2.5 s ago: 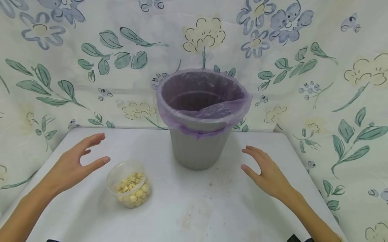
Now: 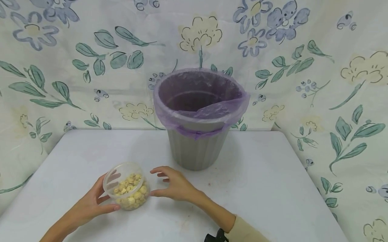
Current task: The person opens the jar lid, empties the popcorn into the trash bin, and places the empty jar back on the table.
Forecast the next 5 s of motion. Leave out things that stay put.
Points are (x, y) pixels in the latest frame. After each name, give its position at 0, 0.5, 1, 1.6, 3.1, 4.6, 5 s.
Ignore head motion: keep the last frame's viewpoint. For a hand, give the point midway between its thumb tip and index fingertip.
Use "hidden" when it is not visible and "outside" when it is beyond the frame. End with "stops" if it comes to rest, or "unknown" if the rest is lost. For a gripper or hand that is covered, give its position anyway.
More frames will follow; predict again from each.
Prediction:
clear plastic jar: (128, 188) (128, 188) (129, 187) (134, 188) (163, 178) (197, 175) (198, 180)
clear round lid: (124, 179) (123, 179) (125, 179) (131, 179) (161, 170) (197, 163) (199, 171)
yellow popcorn: (131, 191) (131, 191) (132, 190) (137, 190) (165, 181) (198, 181) (198, 185)
left hand: (111, 184) (113, 183) (115, 182) (120, 182) (150, 176) (180, 165) (186, 165)
right hand: (142, 181) (136, 181) (133, 182) (137, 180) (161, 175) (190, 168) (191, 174)

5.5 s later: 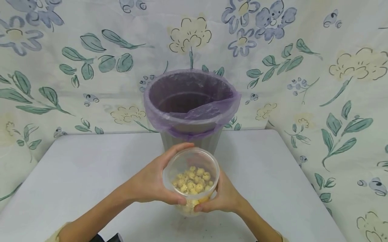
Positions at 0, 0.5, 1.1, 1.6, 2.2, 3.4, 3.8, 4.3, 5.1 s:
yellow popcorn: (192, 186) (194, 183) (195, 177) (194, 181) (190, 192) (193, 185) (192, 186) (195, 180) (193, 184)
left hand: (181, 170) (183, 168) (184, 167) (178, 164) (179, 167) (176, 161) (181, 163) (183, 164) (176, 162)

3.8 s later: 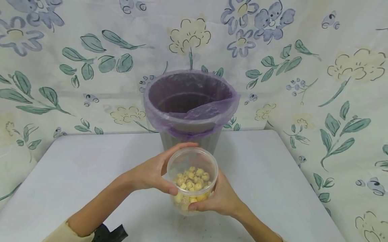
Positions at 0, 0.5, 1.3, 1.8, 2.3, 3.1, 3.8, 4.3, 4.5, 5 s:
clear plastic jar: (192, 182) (194, 175) (193, 179) (192, 179) (194, 174) (191, 181) (195, 175) (194, 179) (193, 181) (194, 177)
clear round lid: (192, 171) (195, 166) (193, 170) (193, 169) (196, 164) (192, 171) (196, 164) stops
yellow popcorn: (192, 186) (194, 179) (193, 184) (192, 184) (194, 178) (191, 185) (194, 179) (193, 185) (192, 187) (194, 182)

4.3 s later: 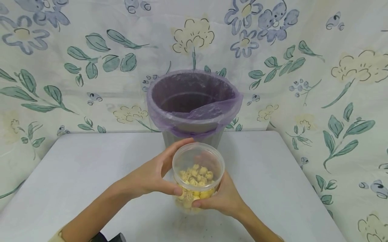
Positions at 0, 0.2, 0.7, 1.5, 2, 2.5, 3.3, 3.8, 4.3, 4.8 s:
clear round lid: (198, 166) (197, 168) (198, 165) (200, 167) (200, 165) (199, 163) (200, 166) (200, 164) (200, 164) (194, 158)
left hand: (179, 161) (181, 161) (183, 161) (180, 159) (184, 161) (184, 160) (185, 161) (183, 158) (185, 158) (179, 153)

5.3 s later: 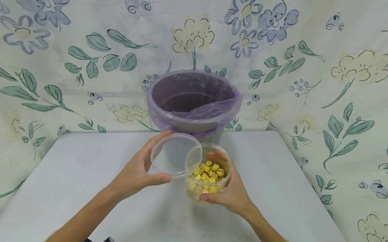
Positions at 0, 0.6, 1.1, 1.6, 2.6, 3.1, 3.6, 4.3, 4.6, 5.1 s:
clear plastic jar: (208, 175) (221, 176) (229, 176) (235, 175) (251, 166) (255, 162) (263, 152) (264, 134) (267, 123) (270, 108)
clear round lid: (176, 155) (151, 160) (138, 173) (132, 190) (129, 194) stops
yellow popcorn: (207, 179) (219, 181) (226, 181) (232, 180) (246, 173) (250, 169) (259, 160) (261, 141) (264, 131) (269, 117)
left hand: (164, 153) (138, 158) (126, 169) (121, 181) (117, 193) (118, 166) (126, 146) (134, 117) (140, 105) (147, 94)
right hand: (197, 169) (209, 171) (218, 172) (224, 170) (239, 162) (244, 158) (251, 149) (251, 130) (254, 119) (258, 104)

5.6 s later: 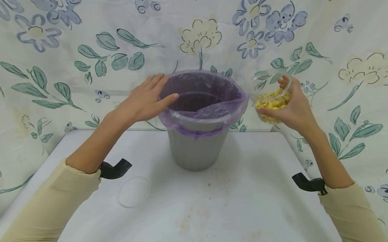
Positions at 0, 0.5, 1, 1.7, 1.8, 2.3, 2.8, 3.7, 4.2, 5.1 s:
clear plastic jar: (272, 96) (269, 88) (264, 77) (253, 73) (252, 72) (248, 72) (246, 72) (244, 73) (242, 75) (240, 73)
yellow popcorn: (272, 106) (271, 98) (270, 83) (259, 76) (258, 76) (250, 77) (245, 80) (243, 82) (240, 83) (232, 89)
right hand: (260, 93) (258, 88) (254, 78) (243, 75) (242, 74) (239, 73) (237, 75) (235, 75) (232, 75) (230, 71)

